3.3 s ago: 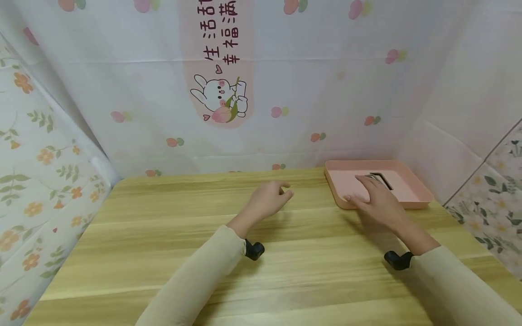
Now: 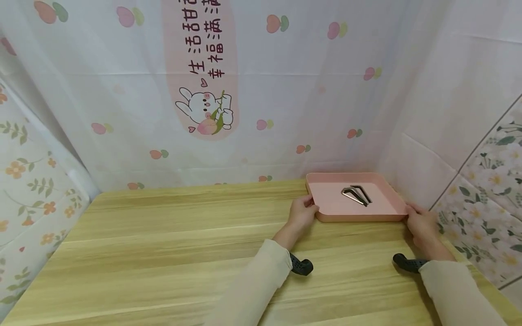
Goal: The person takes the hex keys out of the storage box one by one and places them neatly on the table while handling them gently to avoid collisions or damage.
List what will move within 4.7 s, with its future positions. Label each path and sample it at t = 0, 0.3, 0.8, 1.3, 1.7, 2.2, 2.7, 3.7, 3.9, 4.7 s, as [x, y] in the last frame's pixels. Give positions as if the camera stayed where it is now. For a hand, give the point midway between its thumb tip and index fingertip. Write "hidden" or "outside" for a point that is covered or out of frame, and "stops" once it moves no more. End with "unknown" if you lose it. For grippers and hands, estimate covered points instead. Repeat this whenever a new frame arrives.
pink plastic tray: [356, 197] [354, 198] [345, 199] [336, 200] [325, 201] [309, 201] [295, 200] [260, 204] [255, 204] [252, 204]
left hand: [319, 200] [316, 201] [307, 201] [296, 202] [285, 204] [268, 203] [254, 204] [216, 211] [211, 212] [207, 212]
right hand: [414, 203] [408, 204] [399, 205] [386, 205] [376, 207] [359, 206] [345, 204] [311, 207] [306, 206] [302, 205]

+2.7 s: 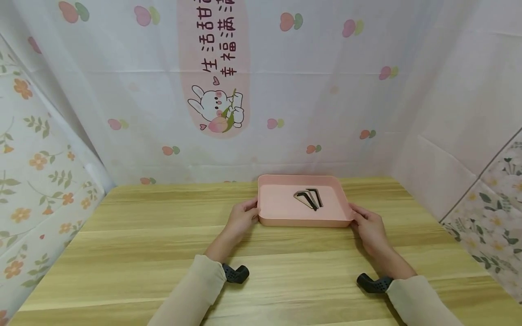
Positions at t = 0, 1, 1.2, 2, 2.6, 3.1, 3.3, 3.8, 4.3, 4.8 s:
pink plastic tray: [303, 200] [269, 203] [263, 203] [261, 203] [260, 206] [259, 215] [259, 218] [259, 225] stops
left hand: [263, 203] [225, 209] [220, 209] [216, 209] [215, 214] [212, 222] [211, 226] [209, 232] stops
right hand: [356, 207] [320, 208] [315, 207] [311, 206] [312, 209] [313, 217] [314, 221] [315, 230] [315, 229] [309, 210]

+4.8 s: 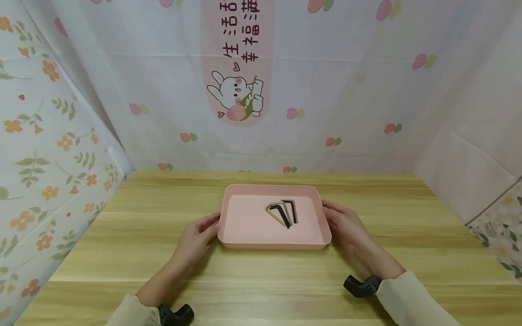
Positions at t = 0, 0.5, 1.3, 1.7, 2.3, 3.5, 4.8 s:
silver hex key: [273, 216] [273, 216] [273, 216] [273, 216] [275, 217] [267, 219] [236, 200]
left hand: [222, 219] [246, 215] [267, 209] [270, 214] [275, 214] [272, 214] [241, 196]

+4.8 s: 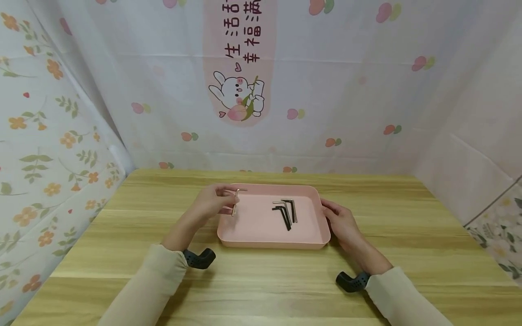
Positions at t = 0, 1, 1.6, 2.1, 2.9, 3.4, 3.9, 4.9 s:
silver hex key: [236, 199] [193, 204] [180, 210] stops
left hand: [241, 195] [199, 200] [182, 208] [175, 209] [176, 206] [177, 205] [188, 192] [258, 199]

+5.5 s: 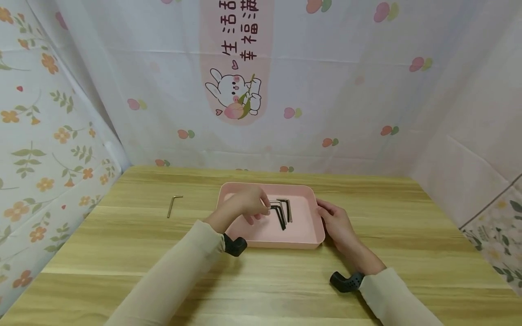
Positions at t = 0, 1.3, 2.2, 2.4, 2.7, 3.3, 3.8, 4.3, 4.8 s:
black hex key: [280, 216] [274, 215] [270, 215] [269, 215] [267, 211] [262, 206] [259, 200] [248, 196] [222, 192]
left hand: [272, 212] [279, 211] [278, 212] [276, 211] [275, 203] [269, 200] [268, 194] [256, 188] [230, 181]

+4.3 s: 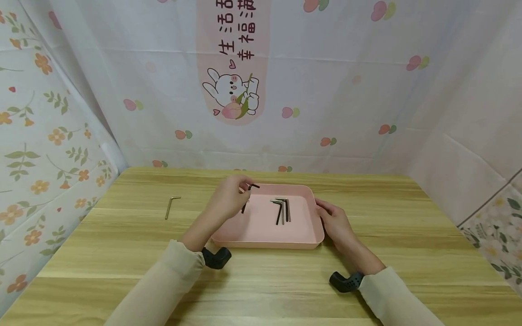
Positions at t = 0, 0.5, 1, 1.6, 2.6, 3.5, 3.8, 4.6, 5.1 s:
black hex key: [247, 197] [221, 193] [209, 196] [196, 201] [181, 207] stops
left hand: [255, 188] [228, 181] [214, 186] [202, 194] [185, 201] [180, 202] [180, 201] [188, 191] [209, 188]

